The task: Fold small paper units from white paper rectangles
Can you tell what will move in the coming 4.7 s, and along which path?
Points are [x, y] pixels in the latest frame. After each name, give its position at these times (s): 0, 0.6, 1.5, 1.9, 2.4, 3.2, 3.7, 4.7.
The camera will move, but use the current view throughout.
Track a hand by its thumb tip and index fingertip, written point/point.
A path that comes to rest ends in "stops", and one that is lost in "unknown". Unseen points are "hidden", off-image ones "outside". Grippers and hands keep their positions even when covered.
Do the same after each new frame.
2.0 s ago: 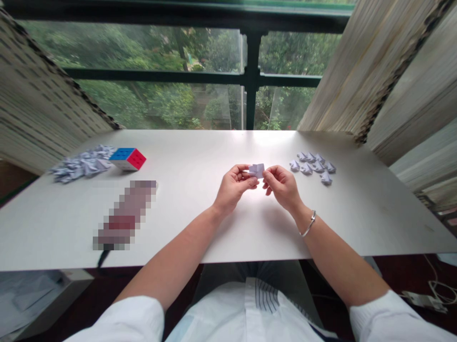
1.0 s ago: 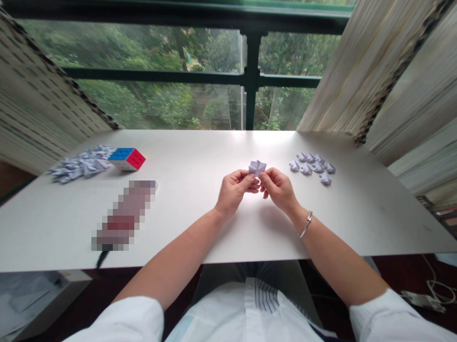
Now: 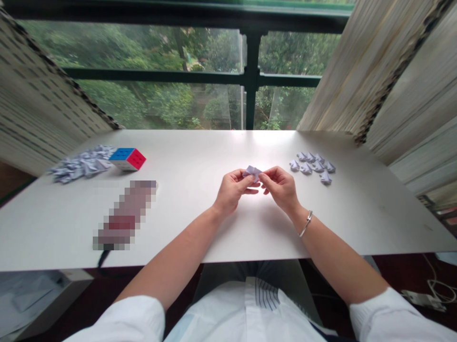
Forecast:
small white folded paper: [253, 172] [253, 173] [253, 173] [251, 173] [249, 170] [254, 174] [254, 175] [255, 181]
left hand: [257, 176]/[255, 178] [258, 176]/[254, 178] [256, 173]/[252, 173] [255, 173]/[251, 173] [252, 171]/[245, 169] [257, 176]/[248, 172] stops
right hand: [260, 176]/[263, 178] [257, 180]/[259, 179] [258, 185]/[253, 184] [259, 185]/[253, 184] [261, 177]/[259, 177] [258, 178]/[261, 183] stops

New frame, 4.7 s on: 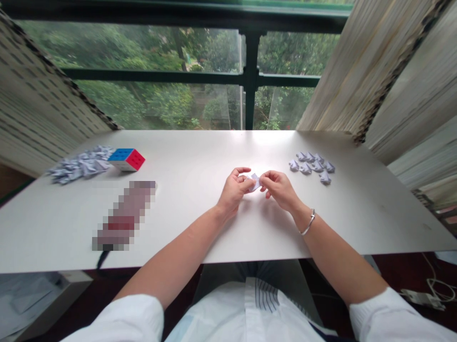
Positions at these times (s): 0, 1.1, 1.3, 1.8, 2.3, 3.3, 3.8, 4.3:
left hand: [258, 182]/[251, 172] [254, 173]/[249, 174] [253, 173]/[248, 172] [255, 175]/[248, 173] [255, 175]/[248, 173] [259, 179]/[252, 173] stops

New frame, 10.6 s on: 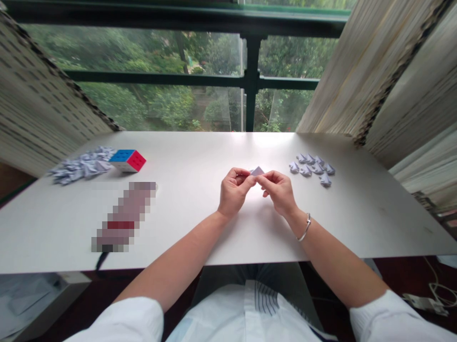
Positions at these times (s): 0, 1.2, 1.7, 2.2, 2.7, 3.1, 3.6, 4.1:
small white folded paper: [257, 174] [255, 173] [254, 178] [257, 178] [255, 181] [253, 182] stops
right hand: [257, 177]/[259, 181] [259, 176]/[262, 178] [257, 179]/[261, 171] [261, 176]/[263, 178] [257, 179]/[260, 180] [255, 183]/[257, 182] stops

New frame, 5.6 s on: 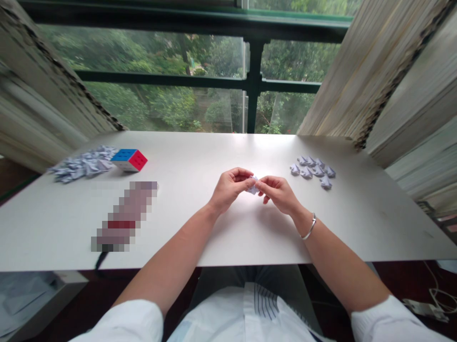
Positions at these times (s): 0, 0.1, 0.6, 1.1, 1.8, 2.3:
left hand: [257, 181]/[253, 177] [256, 179]/[253, 176] [256, 178]/[255, 179] [259, 186]/[259, 185] stops
right hand: [256, 184]/[256, 189] [257, 183]/[257, 188] [261, 180]/[260, 180] [260, 185]/[260, 186] stops

